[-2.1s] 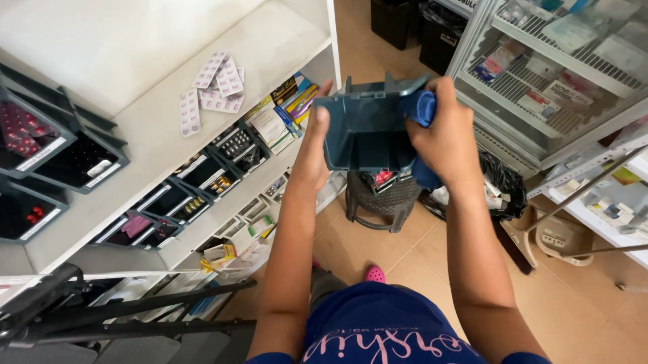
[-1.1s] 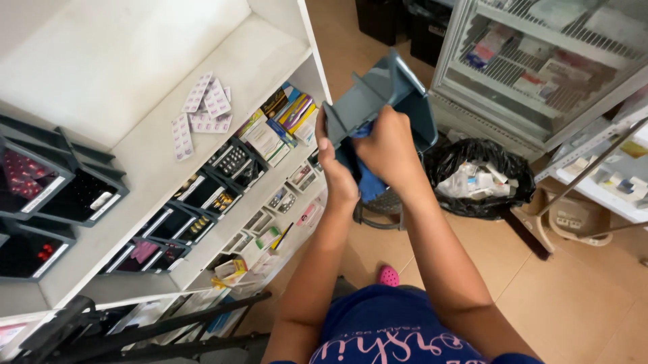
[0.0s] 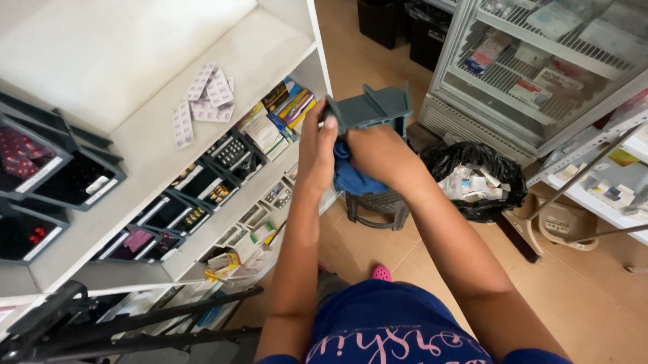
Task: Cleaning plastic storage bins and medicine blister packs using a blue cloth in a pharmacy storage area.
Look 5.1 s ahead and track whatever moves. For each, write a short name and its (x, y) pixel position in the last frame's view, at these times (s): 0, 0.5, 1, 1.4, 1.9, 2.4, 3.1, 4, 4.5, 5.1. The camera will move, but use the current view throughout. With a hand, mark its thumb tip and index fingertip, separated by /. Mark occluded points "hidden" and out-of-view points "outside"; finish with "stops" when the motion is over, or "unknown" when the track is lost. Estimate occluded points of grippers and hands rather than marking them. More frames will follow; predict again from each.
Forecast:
dark teal plastic storage bin: (370, 123) (377, 126) (368, 124) (370, 125) (368, 101) (368, 102) (379, 106) (364, 100) (356, 99) (356, 106)
blue cleaning cloth: (352, 170) (353, 161) (342, 166) (350, 179) (348, 154) (344, 161) (367, 148) (350, 152) (344, 159) (334, 152)
left hand: (335, 115)/(327, 97) (335, 100)/(332, 88) (318, 106)/(325, 91) (339, 119)/(331, 90) (303, 116)/(309, 83) (308, 120)/(310, 85) (343, 136)/(327, 95) (319, 116)/(323, 96) (307, 116)/(335, 100) (300, 113)/(333, 103)
right hand: (343, 137)/(352, 128) (337, 127)/(348, 106) (349, 146)/(339, 132) (344, 156)/(348, 154) (329, 120)/(337, 120) (336, 133)/(334, 122) (364, 132)/(351, 103) (356, 153)/(334, 131) (347, 159)/(333, 141) (356, 136)/(340, 120)

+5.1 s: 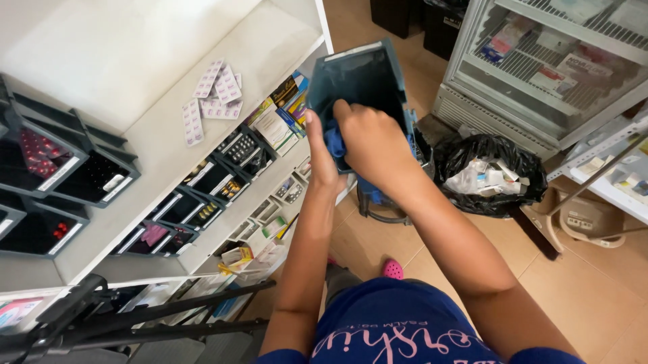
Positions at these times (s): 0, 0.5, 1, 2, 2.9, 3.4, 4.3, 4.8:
dark teal plastic storage bin: (360, 103) (363, 108) (369, 100) (372, 112) stops
blue cleaning cloth: (339, 150) (341, 131) (350, 143) (361, 157) (353, 157) (360, 150) (360, 130) (354, 141)
left hand: (304, 111)/(337, 100) (314, 112)/(346, 103) (322, 126)/(340, 104) (320, 122)/(340, 103) (312, 132)/(322, 108) (323, 134)/(330, 114) (316, 121)/(292, 90) (298, 115)/(321, 90)
right hand: (361, 134)/(345, 118) (361, 106)/(354, 89) (351, 135)/(338, 107) (351, 132)/(332, 122) (340, 156)/(327, 126) (358, 145)/(341, 118) (365, 121)/(359, 92) (345, 139)/(346, 110)

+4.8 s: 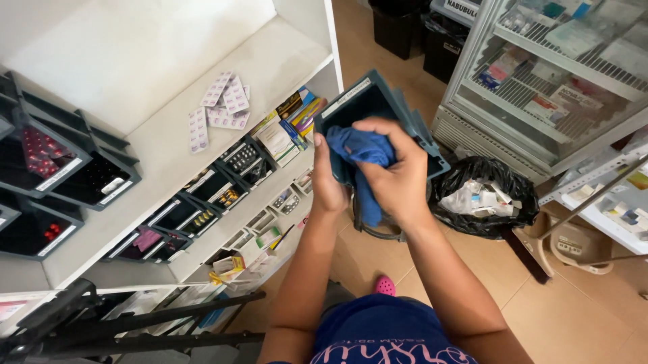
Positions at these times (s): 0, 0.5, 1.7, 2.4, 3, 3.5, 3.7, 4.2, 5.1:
dark teal plastic storage bin: (379, 131) (389, 133) (394, 134) (388, 130) (396, 136) (369, 123) (376, 128) (371, 143) (365, 148)
blue cleaning cloth: (362, 157) (359, 143) (361, 135) (374, 104) (361, 141) (359, 154) (348, 161) (414, 162) (429, 150)
left hand: (309, 129)/(332, 106) (338, 135)/(329, 110) (333, 134)/(332, 116) (344, 126)/(328, 117) (343, 128)/(333, 110) (314, 120)/(301, 112) (324, 131)/(306, 110) (387, 190)/(371, 142) (382, 174)/(365, 177)
right hand: (353, 155)/(356, 127) (355, 143)/(341, 124) (356, 142)/(363, 126) (386, 100)/(384, 114) (363, 150)/(364, 135) (360, 156)/(366, 136) (328, 186)/(338, 139) (410, 160)/(395, 147) (417, 148)/(412, 123)

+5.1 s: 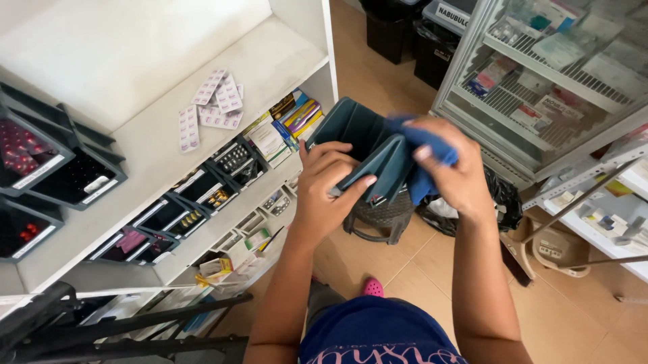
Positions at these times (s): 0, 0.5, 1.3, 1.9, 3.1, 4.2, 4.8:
dark teal plastic storage bin: (362, 150) (366, 129) (397, 182) (398, 202) (361, 192) (339, 132) (336, 142)
blue cleaning cloth: (425, 154) (400, 165) (437, 201) (448, 191) (418, 199) (376, 179) (405, 151)
left hand: (380, 176)/(362, 179) (357, 165)/(352, 153) (390, 204)/(380, 162) (390, 225)/(335, 162) (370, 202)/(329, 169) (353, 173)/(346, 178) (313, 155)/(319, 156)
right hand: (414, 151)/(409, 126) (369, 178)/(347, 164) (416, 204)/(410, 179) (455, 189)/(431, 170) (409, 189)/(419, 175) (372, 169)/(356, 157) (402, 140)/(396, 127)

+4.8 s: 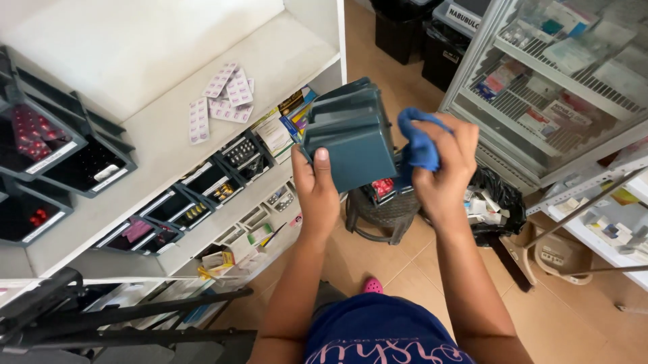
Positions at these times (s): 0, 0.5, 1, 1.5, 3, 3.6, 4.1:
blue cleaning cloth: (418, 148) (358, 164) (372, 164) (423, 157) (376, 166) (383, 179) (428, 146)
left hand: (326, 149)/(332, 150) (331, 148)/(339, 126) (312, 146)/(311, 121) (362, 160)/(370, 153) (329, 143)/(341, 145) (323, 142)/(349, 140) (311, 140)/(326, 136)
right hand: (416, 137)/(410, 123) (356, 170)/(348, 145) (371, 207)/(362, 148) (421, 148)/(427, 126) (368, 166)/(364, 151) (385, 172)/(372, 157) (430, 128)/(428, 111)

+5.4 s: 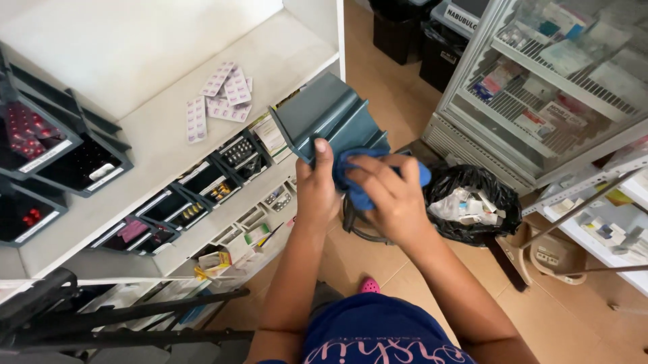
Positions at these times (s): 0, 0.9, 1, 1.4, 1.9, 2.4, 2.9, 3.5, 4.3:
dark teal plastic storage bin: (329, 129) (338, 135) (332, 129) (341, 121) (338, 125) (344, 123) (362, 130) (368, 153) (350, 139)
blue cleaning cloth: (367, 177) (405, 171) (402, 173) (373, 191) (379, 176) (417, 176) (391, 199) (379, 205) (403, 184)
left hand: (325, 138)/(335, 142) (330, 150)/(323, 123) (340, 153)/(332, 121) (324, 151)/(342, 139) (330, 139)/(339, 136) (311, 131)/(329, 122) (361, 149)/(367, 134) (345, 141)/(354, 165) (384, 178)/(380, 137)
right hand: (355, 193)/(346, 169) (410, 149)/(402, 139) (404, 155)/(392, 145) (373, 189)/(338, 175) (381, 174)/(358, 156) (424, 157)/(422, 142) (377, 184)/(386, 164) (376, 205)/(357, 199) (405, 160)/(420, 142)

